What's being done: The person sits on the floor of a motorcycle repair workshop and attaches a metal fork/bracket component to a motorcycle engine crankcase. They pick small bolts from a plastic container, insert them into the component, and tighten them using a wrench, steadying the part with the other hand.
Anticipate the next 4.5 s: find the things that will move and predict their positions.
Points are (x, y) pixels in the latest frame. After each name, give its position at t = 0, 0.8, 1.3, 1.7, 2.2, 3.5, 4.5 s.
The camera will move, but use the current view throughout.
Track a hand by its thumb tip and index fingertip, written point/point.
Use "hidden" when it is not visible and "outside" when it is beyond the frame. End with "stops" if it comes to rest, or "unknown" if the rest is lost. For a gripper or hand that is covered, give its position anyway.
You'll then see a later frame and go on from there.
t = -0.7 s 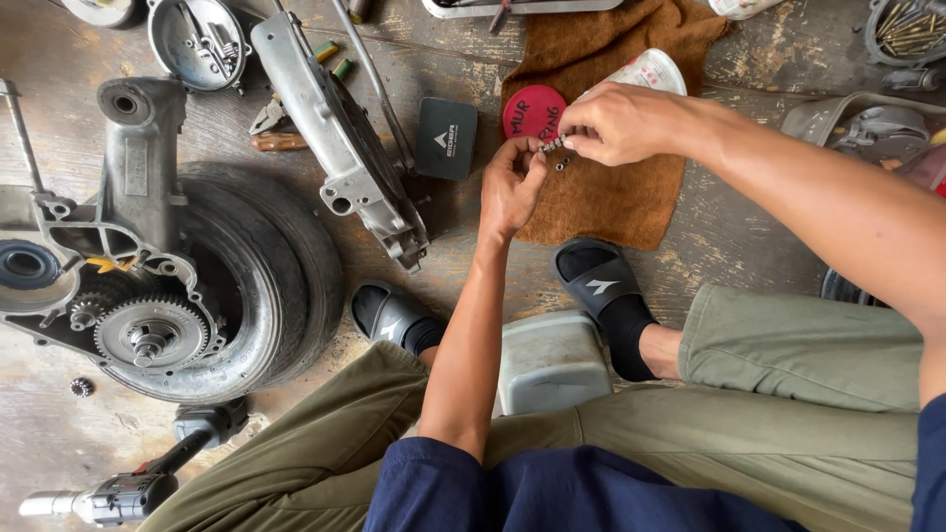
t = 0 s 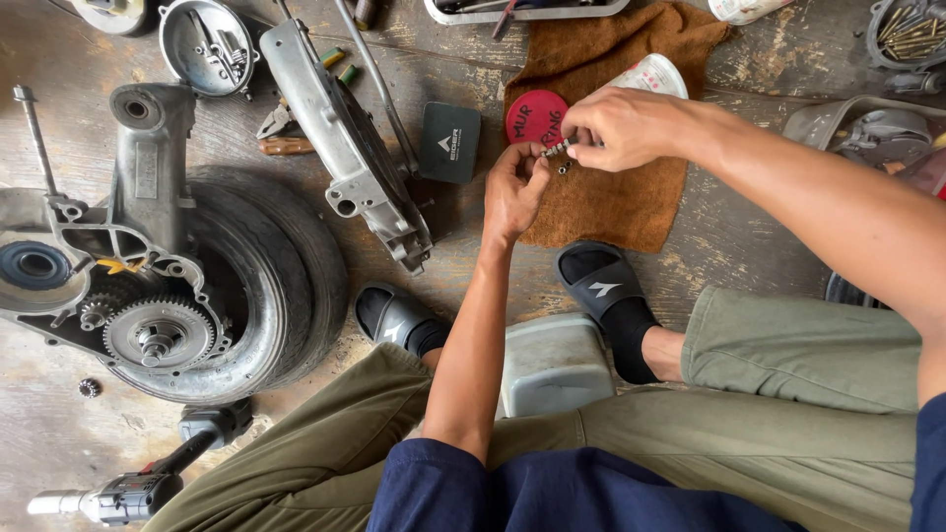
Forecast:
short threaded metal bolt: (554, 149) (553, 151) (550, 158) hidden hidden (547, 199) (547, 199)
small metal nut: (566, 145) (565, 145) (569, 136) (543, 145) (494, 197) (440, 231) (442, 225)
left hand: (545, 164)/(543, 154) (543, 166)/(542, 156) (541, 172)/(540, 165) (549, 191)/(538, 179) (395, 138)/(385, 120) (370, 122)/(293, 73) (378, 124)/(296, 74)
right hand: (582, 151)/(578, 140) (577, 156)/(568, 137) (582, 140)/(571, 133) (552, 150)/(546, 139) (509, 202)/(493, 194) (448, 238)/(442, 228) (446, 227)/(450, 235)

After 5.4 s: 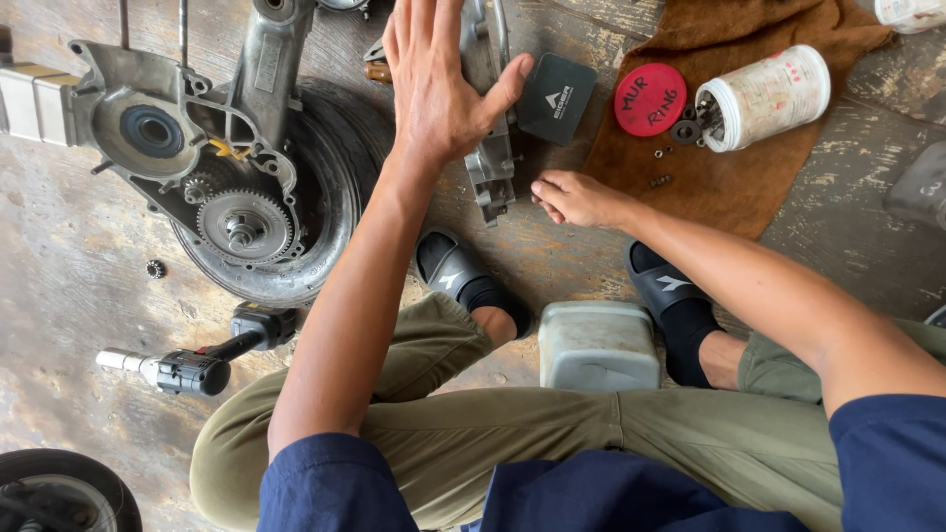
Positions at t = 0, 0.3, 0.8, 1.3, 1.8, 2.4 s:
left hand: (531, 59)/outside (529, 60)/outside (530, 58)/outside (526, 58)/outside (525, 57)/outside (515, 70)/outside
right hand: (535, 185)/(538, 204) (530, 183)/(546, 211) (530, 182)/(540, 209) (528, 182)/(535, 204) (531, 177)/(536, 200) (557, 136)/(567, 143)

